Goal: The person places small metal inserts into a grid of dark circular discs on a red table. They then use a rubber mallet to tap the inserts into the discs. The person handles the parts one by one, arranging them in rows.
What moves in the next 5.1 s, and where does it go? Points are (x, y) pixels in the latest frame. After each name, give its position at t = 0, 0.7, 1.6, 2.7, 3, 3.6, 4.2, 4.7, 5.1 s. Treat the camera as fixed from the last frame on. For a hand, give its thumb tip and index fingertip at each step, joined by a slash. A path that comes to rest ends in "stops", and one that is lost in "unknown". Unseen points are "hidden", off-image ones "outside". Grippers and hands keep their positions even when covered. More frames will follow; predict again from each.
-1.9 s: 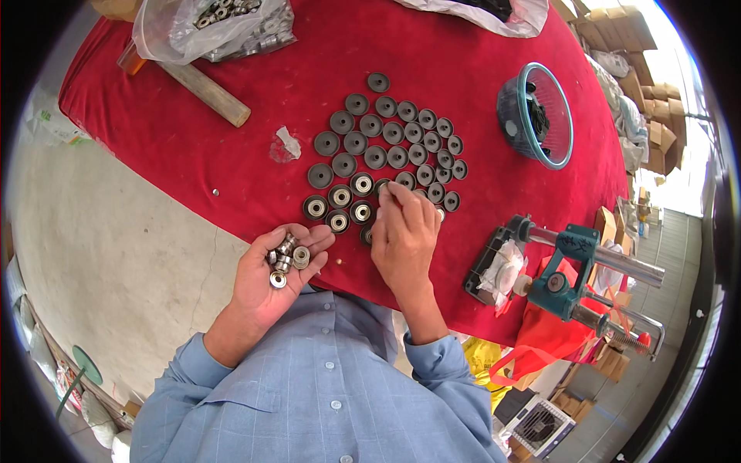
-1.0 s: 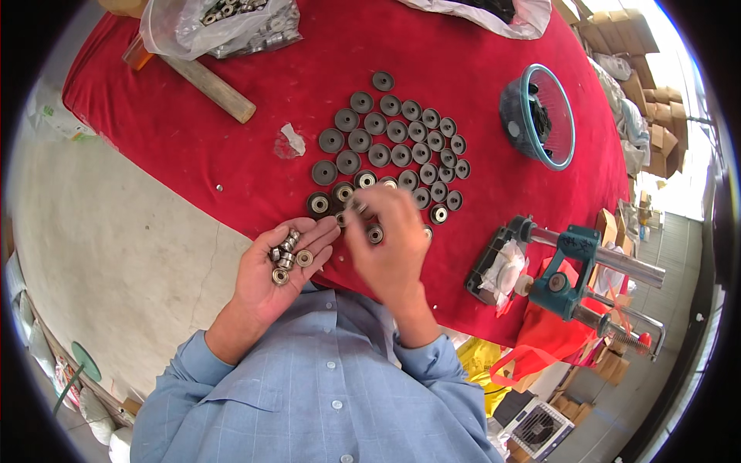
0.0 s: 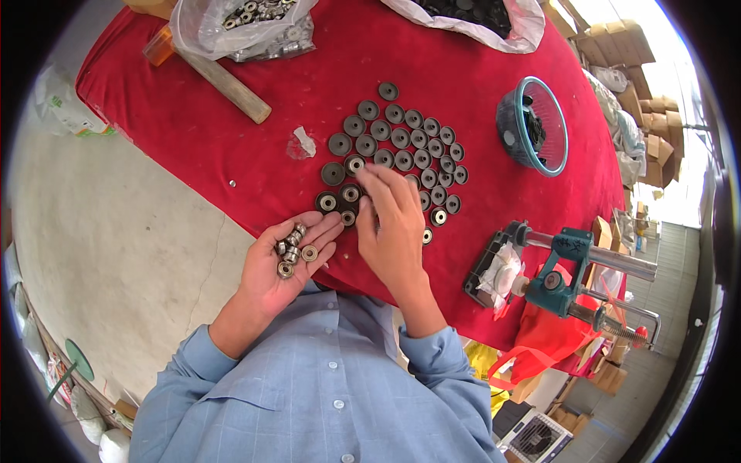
first handful of metal bearings: (293, 250) (294, 255) (293, 257) (330, 261) stops
silver metal bearing: hidden (323, 207) (332, 178) stops
silver metal bearing: hidden hidden hidden hidden hidden (357, 257) (450, 201) (454, 204) (456, 205)
left hand: (289, 220)/(317, 216) (288, 221)/(325, 216) (290, 226)/(326, 219) (322, 240)/(348, 236) (322, 240)/(347, 238) (320, 238)/(349, 230) (322, 239)/(352, 237) stops
right hand: (359, 206)/(354, 178) (330, 216)/(330, 205) (339, 207)/(334, 182) (413, 206)/(418, 193) (413, 226)/(417, 203) (344, 271)/(355, 251) (444, 209)/(451, 201) (447, 223)/(454, 205) (353, 262)/(364, 246)

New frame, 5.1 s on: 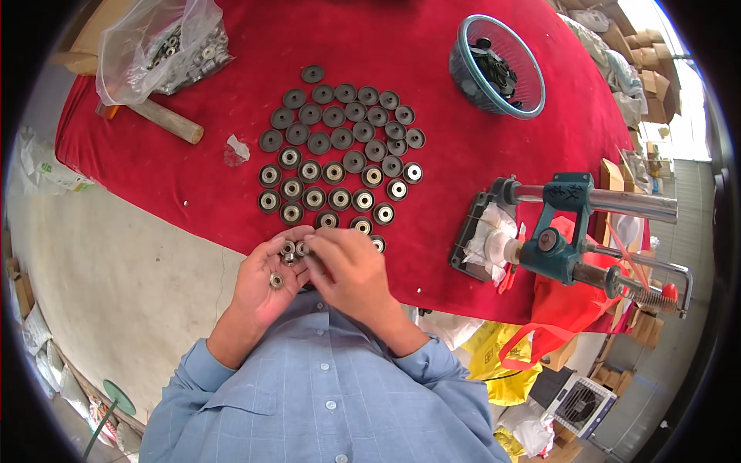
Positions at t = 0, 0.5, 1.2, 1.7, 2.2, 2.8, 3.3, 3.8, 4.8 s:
silver metal bearing: (302, 248) (390, 164) stops
silver metal bearing: hidden hidden (308, 247) (328, 216) (353, 162) stops
left hand: (276, 239)/(307, 229) (284, 238)/(317, 229) (284, 237)/(316, 228) (284, 239)/(318, 229) (287, 237)/(322, 229) (284, 230)/(320, 220) (269, 229)/(305, 230) (279, 228)/(326, 229) (273, 226)/(318, 221)
right hand: (314, 255)/(316, 236) (392, 173)/(394, 162) (354, 227)/(358, 201) (332, 223)/(334, 210) (360, 176)/(357, 163) (358, 197)/(358, 172) (304, 270)/(285, 248) (381, 161)/(386, 147) (322, 256)/(311, 232)

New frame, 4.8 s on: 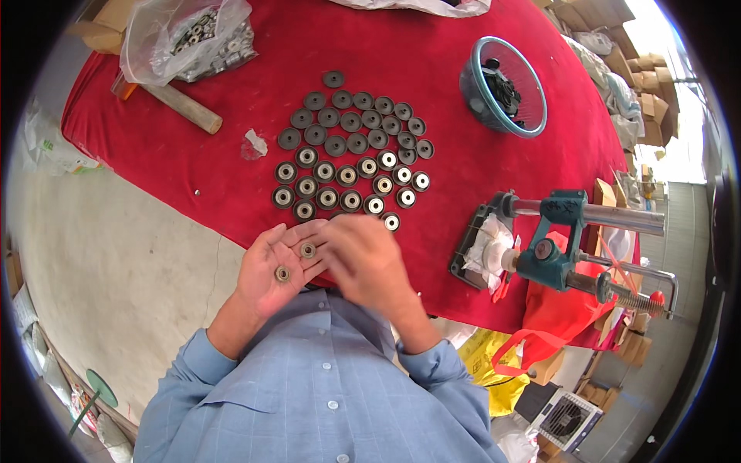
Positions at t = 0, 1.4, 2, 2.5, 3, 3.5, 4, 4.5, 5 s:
silver metal bearing: (307, 249) (356, 143) stops
silver metal bearing: (281, 273) (280, 271) (272, 272) (330, 142) (333, 143) stops
left hand: (282, 223)/(326, 221) (285, 222)/(332, 227) (265, 215)/(313, 214) (271, 211)/(271, 195) (274, 215)/(275, 195) (315, 233)/(290, 179) (259, 159)/(243, 126) (184, 27)/(182, 28) (185, 27)/(184, 2)
right hand: (330, 255)/(322, 231) (368, 168)/(360, 146) (280, 283)/(270, 266) (337, 158)/(339, 145) (347, 174)/(337, 147) (371, 257)/(406, 218) (401, 232)/(414, 219) (402, 232)/(409, 220) (395, 234)/(402, 222)

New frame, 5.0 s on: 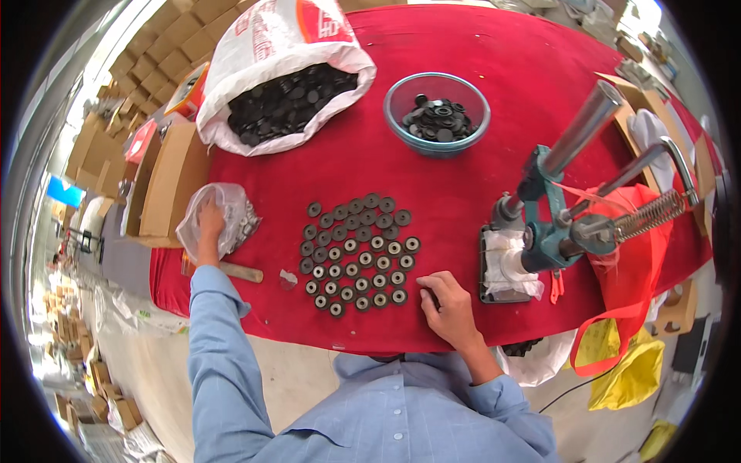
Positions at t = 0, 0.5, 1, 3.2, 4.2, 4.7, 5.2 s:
left hand: (227, 207)/(214, 190) (222, 212)/(211, 198) (225, 199)/(222, 191) (339, 283)/(351, 278) (337, 299)/(351, 293) (338, 299)/(353, 293) (340, 290)/(359, 277)
right hand: (424, 292)/(422, 281) (415, 292)/(415, 283) (418, 289)/(420, 282) (410, 241)/(405, 233) (418, 237)/(412, 228) (427, 252)/(414, 237) (365, 316)/(352, 299)

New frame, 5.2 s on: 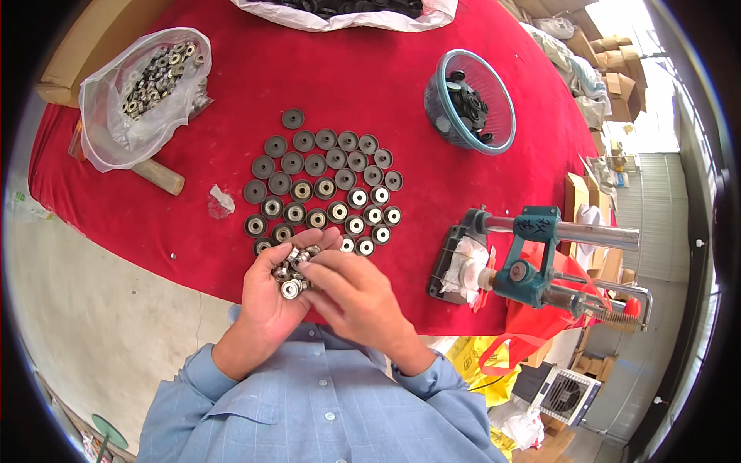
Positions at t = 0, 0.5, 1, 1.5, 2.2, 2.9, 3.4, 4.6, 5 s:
second handful of metal bearings: (295, 271) (293, 265) (299, 271) (300, 273) (302, 275) (296, 270) (287, 263) (266, 278) (265, 277)
silver metal bearing: hidden (315, 255) (395, 182) stops
left hand: (282, 241)/(314, 232) (278, 240)/(311, 230) (285, 245)/(321, 241) (287, 247)/(323, 242) (290, 249)/(329, 237) (286, 244)/(322, 235) (274, 241)/(312, 220) (254, 254)/(291, 245) (256, 254)/(291, 246)
right hand: (315, 289)/(308, 266) (322, 281)/(314, 260) (399, 188)/(401, 176) (399, 210)/(394, 181) (344, 257)/(346, 242) (376, 187)/(376, 171) (384, 204)/(383, 174) (355, 183)/(355, 171) (358, 204)/(350, 177)

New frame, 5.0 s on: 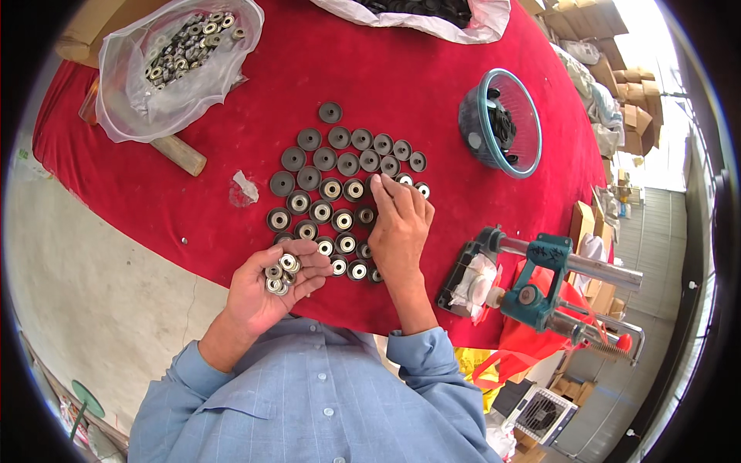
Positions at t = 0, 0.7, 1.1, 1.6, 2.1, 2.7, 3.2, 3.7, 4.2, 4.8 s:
second handful of metal bearings: (280, 273) (278, 273) (258, 261) (249, 251) (251, 253) (251, 250) (245, 256) (244, 256) (244, 248) (243, 268)
silver metal bearing: hidden (281, 246) (323, 190) (307, 177) stops
silver metal bearing: hidden hidden (270, 249) (258, 238) (260, 240) (261, 237) (282, 185) stops
left hand: (273, 248)/(311, 244) (266, 246)/(303, 229) (245, 234)/(289, 214) (232, 223)/(277, 208) (233, 222)/(280, 210) (231, 223)/(273, 203) (229, 227)/(256, 232) (228, 226)/(256, 233) (224, 217)/(268, 204) (230, 224)/(274, 209)
right hand: (380, 207)/(377, 180) (300, 271)/(289, 249) (325, 198)/(332, 186) (320, 199)/(312, 176) (324, 199)/(313, 175) (287, 249)/(269, 220) (288, 191)/(287, 179) (299, 220)/(285, 183) (288, 233)/(273, 204) (250, 268)/(233, 254)

